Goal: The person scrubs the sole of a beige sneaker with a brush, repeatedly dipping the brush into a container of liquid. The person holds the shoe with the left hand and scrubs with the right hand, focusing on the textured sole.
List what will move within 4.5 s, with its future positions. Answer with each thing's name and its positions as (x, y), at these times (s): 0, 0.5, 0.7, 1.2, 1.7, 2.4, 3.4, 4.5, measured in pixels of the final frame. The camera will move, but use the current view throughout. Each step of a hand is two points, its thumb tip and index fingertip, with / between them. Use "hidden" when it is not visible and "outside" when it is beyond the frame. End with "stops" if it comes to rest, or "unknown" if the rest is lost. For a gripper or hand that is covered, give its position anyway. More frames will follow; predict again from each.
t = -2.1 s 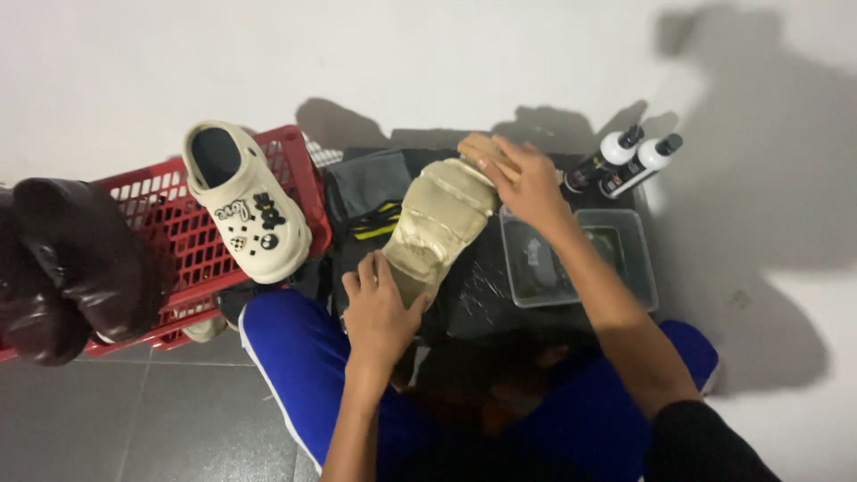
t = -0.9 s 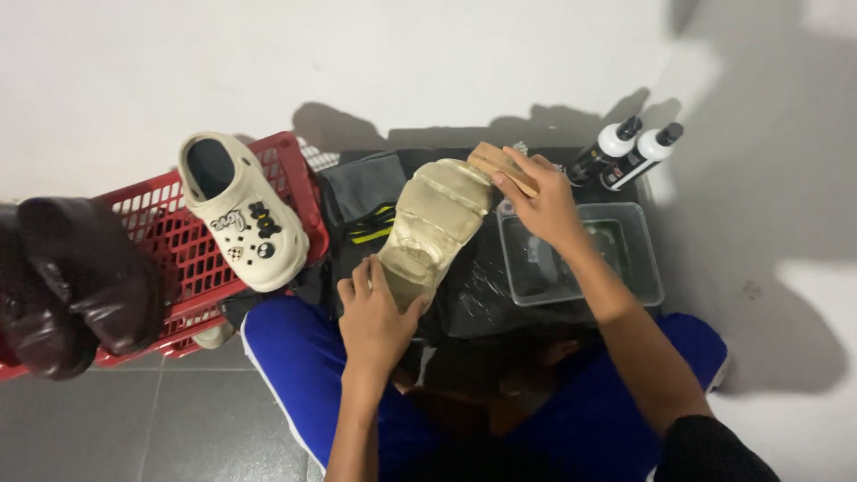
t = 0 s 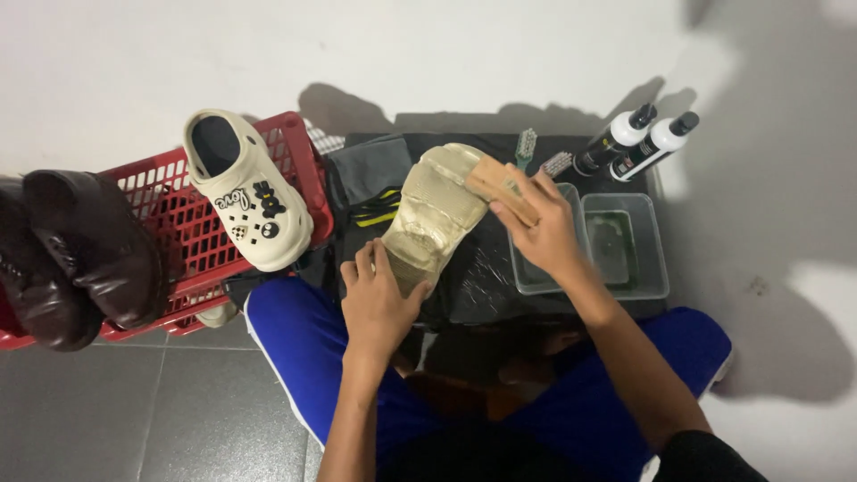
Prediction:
wooden scrub brush: (503, 190) (512, 178) (502, 200) (512, 198) (501, 205) (501, 198) (477, 218) (489, 204)
right hand: (493, 203)/(504, 166) (503, 194)/(517, 159) (490, 217)/(506, 179) (501, 215)/(517, 181) (488, 221)/(505, 184) (489, 214)/(508, 178) (471, 236)/(477, 198) (475, 221)/(493, 185)

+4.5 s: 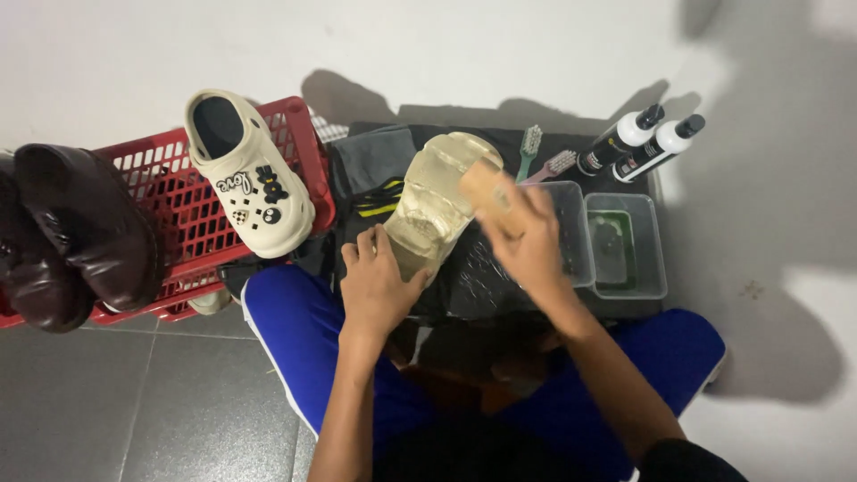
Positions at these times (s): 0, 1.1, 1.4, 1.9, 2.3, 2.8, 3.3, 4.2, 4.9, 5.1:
beige clog with textured sole: (437, 205) (437, 204) (434, 204) (437, 204) (439, 202) (434, 210) (471, 211) (452, 209) (446, 216) (434, 221)
wooden scrub brush: (494, 197) (485, 194) (463, 211) (440, 246) (566, 203) (627, 224) (631, 240) (534, 224) (485, 225) (492, 210)
left hand: (426, 273)/(378, 229) (425, 274)/(376, 231) (425, 274)/(377, 232) (426, 277)/(376, 235) (429, 275)/(378, 228) (432, 294)/(379, 230) (462, 277)/(425, 216) (453, 276)/(404, 221) (452, 283)/(401, 227) (443, 284)/(389, 232)
right hand: (480, 214)/(499, 178) (475, 204)/(488, 175) (452, 219)/(467, 191) (429, 255)/(438, 227) (561, 219)/(584, 191) (612, 222)/(638, 227) (619, 235)/(647, 238) (520, 238)/(545, 204) (472, 240)/(487, 207) (484, 223)/(497, 193)

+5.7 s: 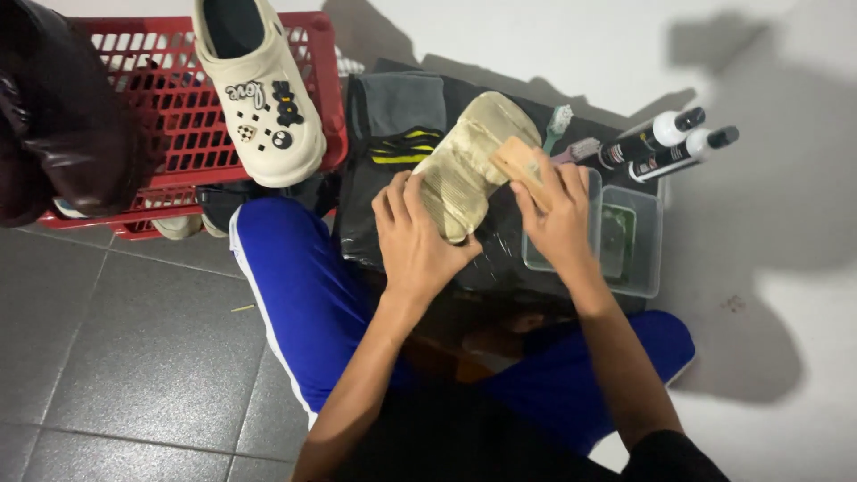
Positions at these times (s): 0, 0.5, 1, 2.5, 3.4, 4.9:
wooden scrub brush: (525, 171) (512, 189) (532, 177) (530, 156) (495, 161) (487, 149)
right hand: (511, 184)/(532, 153) (497, 204)/(518, 171) (517, 191)/(544, 162) (520, 168)/(536, 135) (488, 182)/(501, 147) (477, 169)/(491, 144)

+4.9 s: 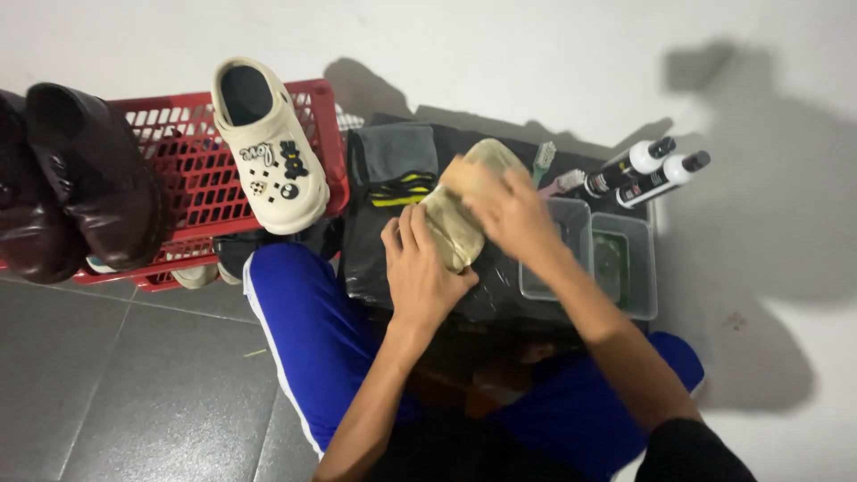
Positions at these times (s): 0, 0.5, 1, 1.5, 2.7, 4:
beige clog with textured sole: (466, 205) (465, 201) (469, 201) (467, 201) (479, 198) (483, 198)
wooden scrub brush: (477, 185) (482, 171) (476, 193) (489, 184) (480, 194) (500, 198)
right hand: (469, 203)/(481, 180) (476, 185)/(486, 153) (468, 210)/(476, 177) (485, 199)/(495, 169) (472, 211)/(481, 178) (492, 213)/(505, 184)

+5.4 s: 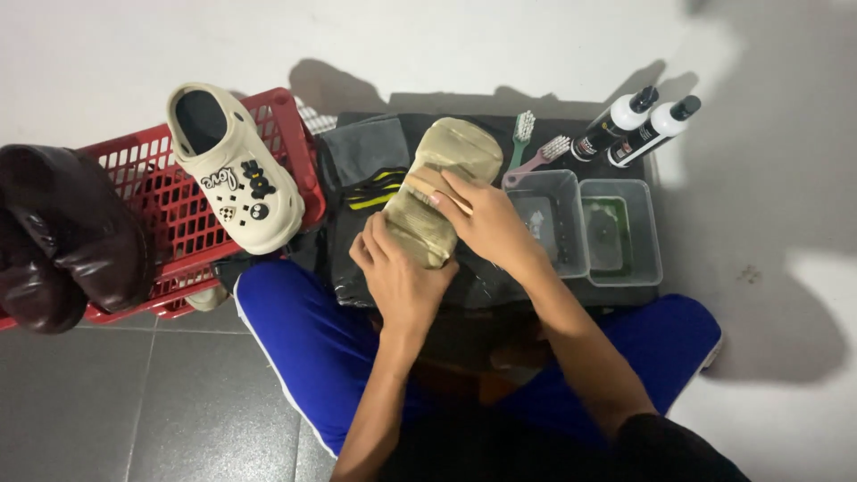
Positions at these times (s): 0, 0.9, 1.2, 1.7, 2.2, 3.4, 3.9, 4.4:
wooden scrub brush: (441, 190) (480, 203) (445, 170) (442, 170) (463, 194) (472, 192) (475, 191) (489, 202)
left hand: (451, 260)/(383, 213) (437, 264)/(381, 207) (447, 269)/(385, 211) (438, 268)/(382, 206) (435, 269)/(375, 208) (441, 265)/(377, 210) (436, 261)/(377, 202) (438, 256)/(374, 199)
right hand: (434, 195)/(442, 171) (474, 224)/(477, 184) (439, 189)/(444, 154) (437, 190)/(443, 152) (453, 213)/(463, 174) (459, 208)/(475, 175) (458, 209)/(475, 176) (475, 220)/(492, 184)

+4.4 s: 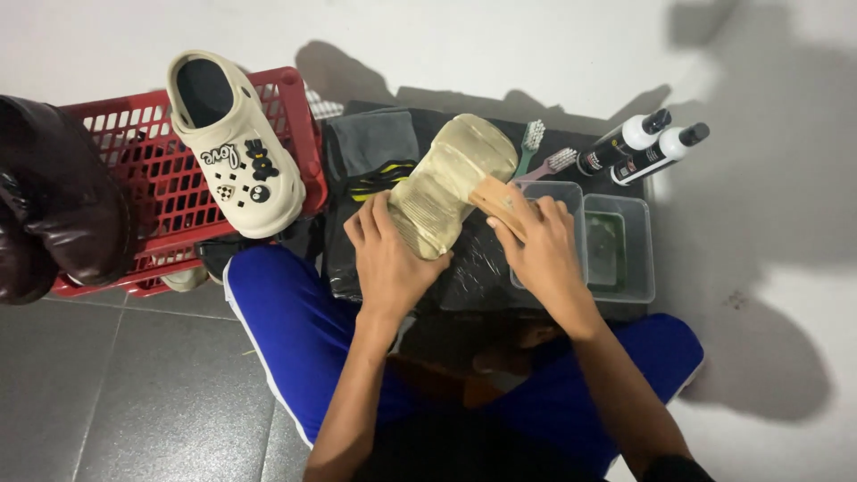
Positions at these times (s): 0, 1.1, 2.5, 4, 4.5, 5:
wooden scrub brush: (503, 206) (506, 202) (454, 156) (504, 206) (490, 189) (481, 184)
right hand: (488, 223)/(507, 188) (488, 219)/(506, 189) (441, 175)/(454, 141) (488, 225)/(506, 193) (475, 210)/(492, 171) (468, 204)/(481, 164)

